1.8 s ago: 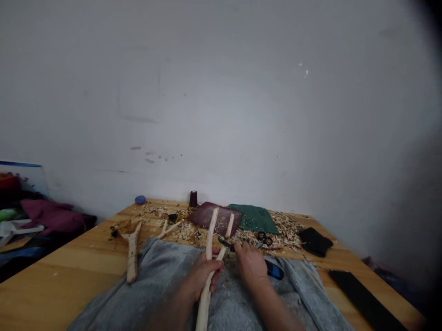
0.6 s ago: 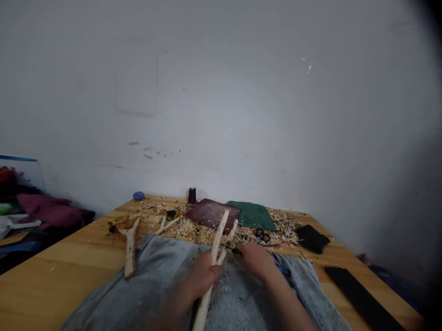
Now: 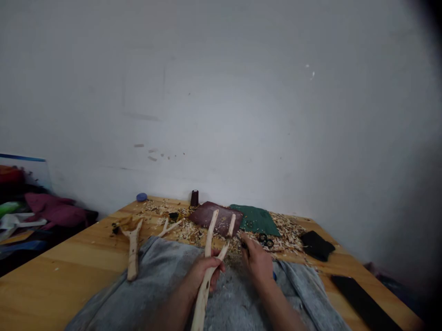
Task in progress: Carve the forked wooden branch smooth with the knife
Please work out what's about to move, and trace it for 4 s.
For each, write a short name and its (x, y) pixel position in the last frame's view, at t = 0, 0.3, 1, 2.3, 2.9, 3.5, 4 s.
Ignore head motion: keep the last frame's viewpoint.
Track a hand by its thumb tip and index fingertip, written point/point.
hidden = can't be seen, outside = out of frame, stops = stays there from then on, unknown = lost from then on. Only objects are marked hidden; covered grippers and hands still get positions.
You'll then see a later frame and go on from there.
right hand: (246, 249)/(240, 237) (241, 257)/(235, 248) (253, 247)/(249, 239) (243, 253)/(240, 249) (252, 250)/(249, 245) (240, 247)/(239, 249) (242, 251)/(241, 251)

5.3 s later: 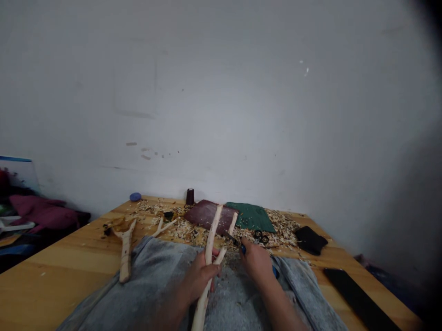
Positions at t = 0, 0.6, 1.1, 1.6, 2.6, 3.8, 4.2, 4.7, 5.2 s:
knife with blue and black handle: (249, 253) (257, 248) (256, 249) (244, 254) (260, 246) (251, 249) (245, 249) (239, 252) (246, 248)
left hand: (221, 267)/(218, 256) (218, 264)/(218, 256) (216, 262)/(220, 259) (215, 259)/(218, 255) (211, 257)/(215, 253) (214, 258)/(215, 252) (218, 261)/(217, 252) (217, 260)/(216, 250) (217, 264)/(219, 255)
right hand: (243, 249)/(242, 248) (250, 242)/(249, 236) (250, 243)/(249, 239) (240, 254)/(235, 247) (254, 241)/(252, 234) (240, 241)/(241, 237) (233, 242)/(230, 247) (229, 245)/(226, 247) (240, 244)/(239, 241)

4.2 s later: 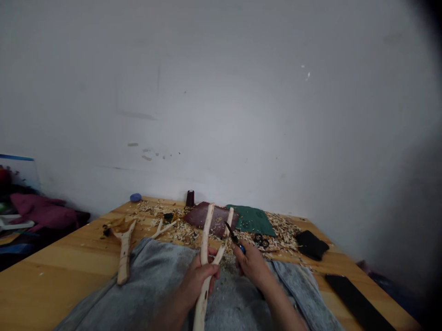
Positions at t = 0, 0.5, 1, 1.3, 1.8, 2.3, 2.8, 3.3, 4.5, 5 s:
knife with blue and black handle: (245, 253) (240, 255) (246, 251) (250, 253) (244, 257) (243, 258) (244, 255) (248, 254) (263, 245) (245, 252)
right hand: (233, 245)/(230, 250) (229, 248)/(226, 250) (241, 247)/(240, 244) (239, 243)/(238, 245) (231, 251)/(231, 259) (239, 253)/(237, 253) (241, 250)/(238, 247) (249, 254)/(238, 246) (261, 245)/(252, 235) (234, 245)/(231, 240)

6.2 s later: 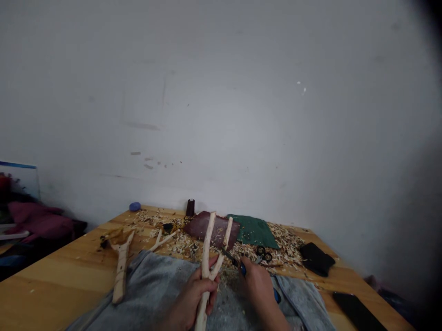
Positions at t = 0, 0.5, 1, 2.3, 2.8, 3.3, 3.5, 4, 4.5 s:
knife with blue and black handle: (248, 273) (251, 272) (252, 270) (252, 269) (248, 270) (246, 275) (249, 275) (253, 265) (254, 267)
left hand: (216, 286)/(218, 257) (219, 280)/(218, 262) (215, 280)/(222, 264) (217, 283)/(222, 266) (214, 280)/(221, 261) unknown
right hand: (244, 270)/(240, 268) (252, 271)/(243, 264) (252, 270)/(244, 256) (253, 268)/(243, 258) (247, 268)/(240, 263) (242, 272)/(238, 268) (248, 274)/(239, 265) (256, 265)/(246, 252) (241, 256)/(241, 252)

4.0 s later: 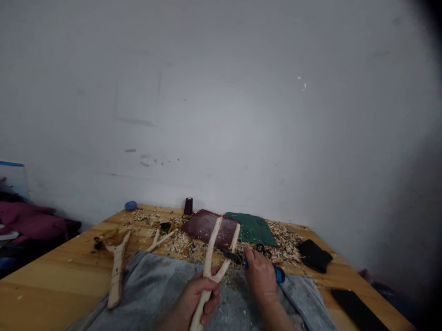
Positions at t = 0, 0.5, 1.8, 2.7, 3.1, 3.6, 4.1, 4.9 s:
knife with blue and black handle: (253, 264) (255, 266) (247, 269) (245, 268) (245, 270) (245, 271) (243, 270) (241, 267)
right hand: (255, 264)/(245, 251) (241, 255)/(240, 251) (237, 264)/(239, 263) (235, 264)/(235, 271) (234, 265)/(235, 274) (234, 263)/(232, 274) (233, 265)/(234, 272) (237, 264)/(235, 269)

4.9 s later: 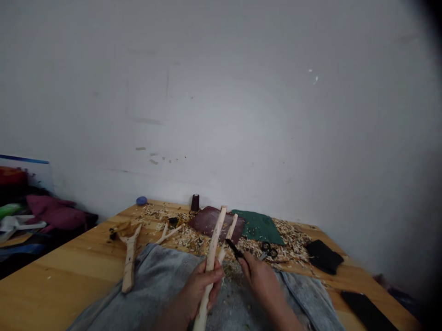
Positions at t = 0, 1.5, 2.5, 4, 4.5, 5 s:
long pale forked wooden branch: (210, 274) (209, 299) hidden (208, 301) (208, 300) (209, 297)
knife with blue and black handle: (246, 262) (251, 292) (247, 283) (249, 289) (250, 282) (250, 287)
left hand: (222, 267)/(215, 273) (223, 284)/(222, 283) unknown
right hand: (242, 259)/(240, 264) (242, 277)/(244, 286) (238, 277)/(240, 282) (235, 275)/(236, 279) (241, 274)/(243, 279) (242, 277)/(243, 284)

